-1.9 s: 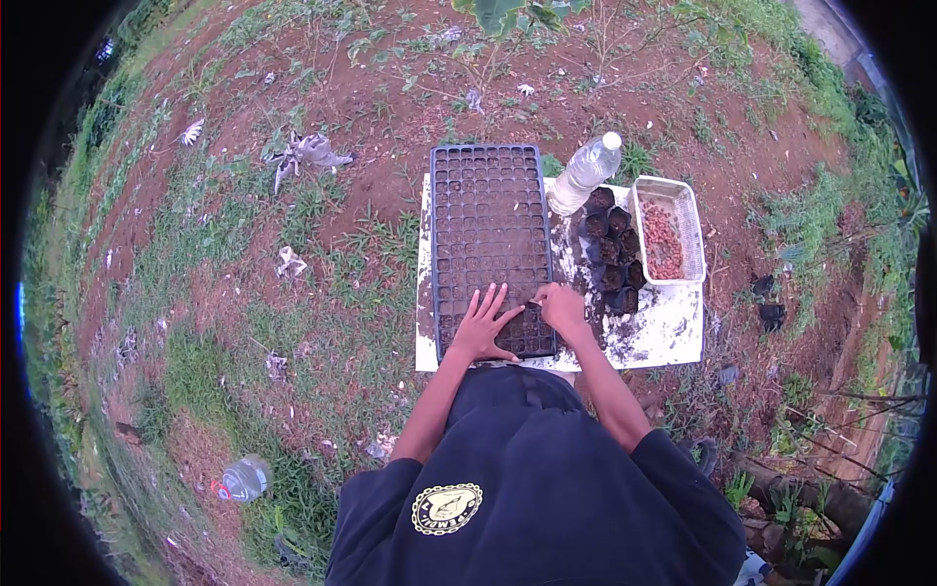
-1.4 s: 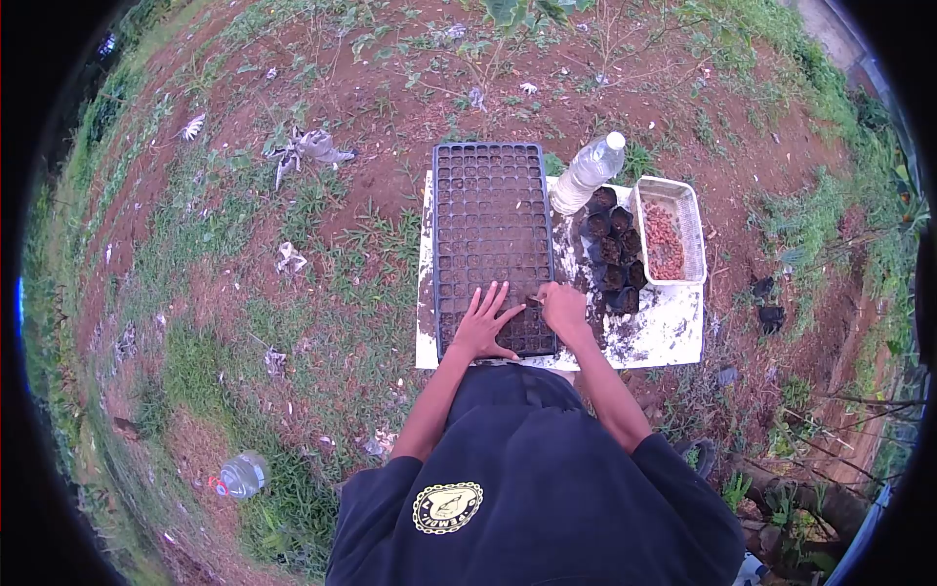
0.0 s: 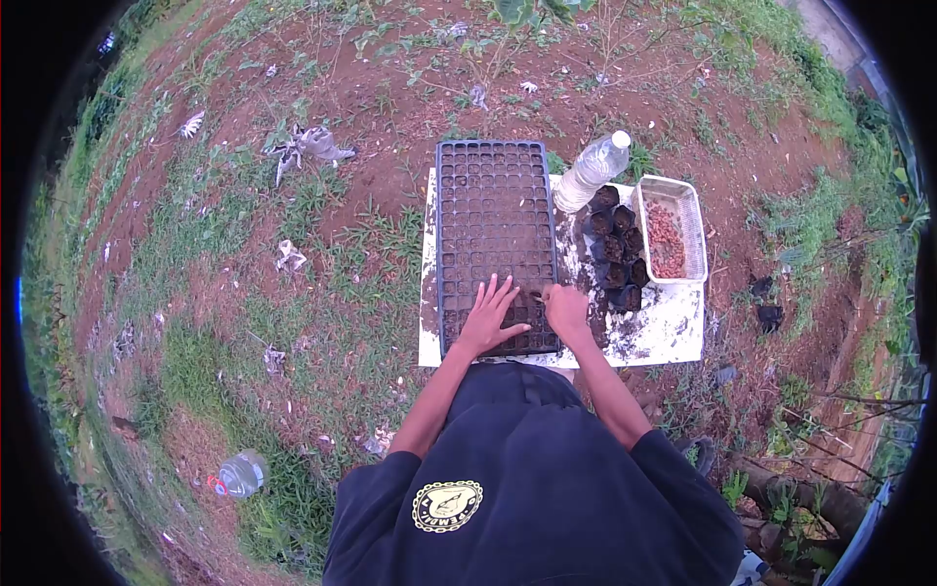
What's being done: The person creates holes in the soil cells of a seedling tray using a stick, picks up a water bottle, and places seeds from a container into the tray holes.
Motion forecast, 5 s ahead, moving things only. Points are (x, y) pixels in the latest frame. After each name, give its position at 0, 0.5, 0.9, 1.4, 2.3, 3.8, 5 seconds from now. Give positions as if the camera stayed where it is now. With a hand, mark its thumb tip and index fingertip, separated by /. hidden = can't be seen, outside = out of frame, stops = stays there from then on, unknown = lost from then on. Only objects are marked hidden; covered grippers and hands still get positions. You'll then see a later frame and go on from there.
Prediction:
left hand: (527, 334)/(520, 286) (534, 300)/(527, 287) (527, 298)/(523, 287) (528, 297)/(522, 289) (524, 305)/(525, 295) unknown

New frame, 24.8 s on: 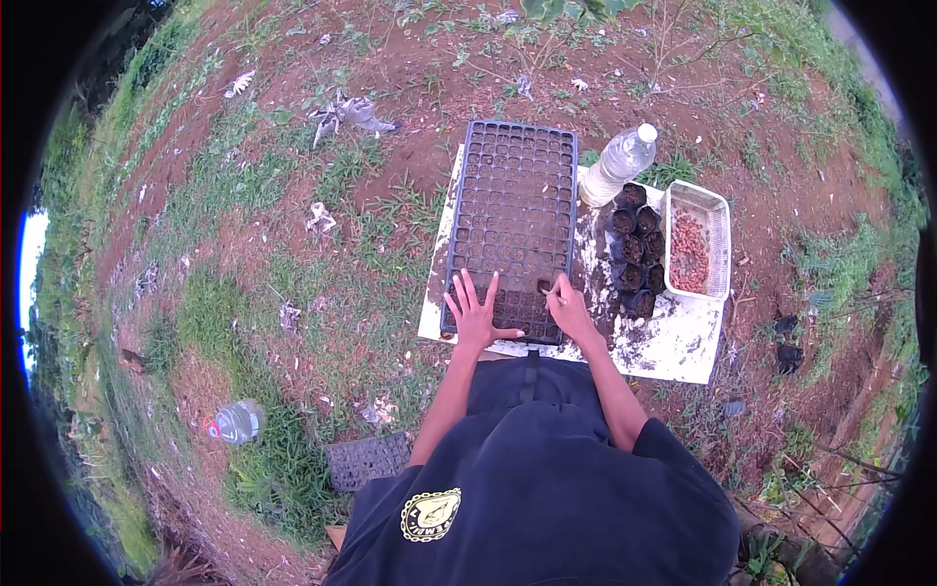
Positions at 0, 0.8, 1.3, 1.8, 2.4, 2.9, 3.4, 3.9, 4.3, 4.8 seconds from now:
small wooden stick: (552, 294) (553, 293) (557, 291) (581, 292) (576, 308) (596, 295) stops
right hand: (552, 293)/(556, 290) (552, 294)/(558, 293) (563, 294)/(567, 293) (576, 317)/(582, 300) (582, 320)/(584, 315) (605, 299)/(609, 292) (682, 272)/(683, 268) (674, 271)/(677, 268) (675, 272)/(676, 267) (670, 265)/(672, 261)

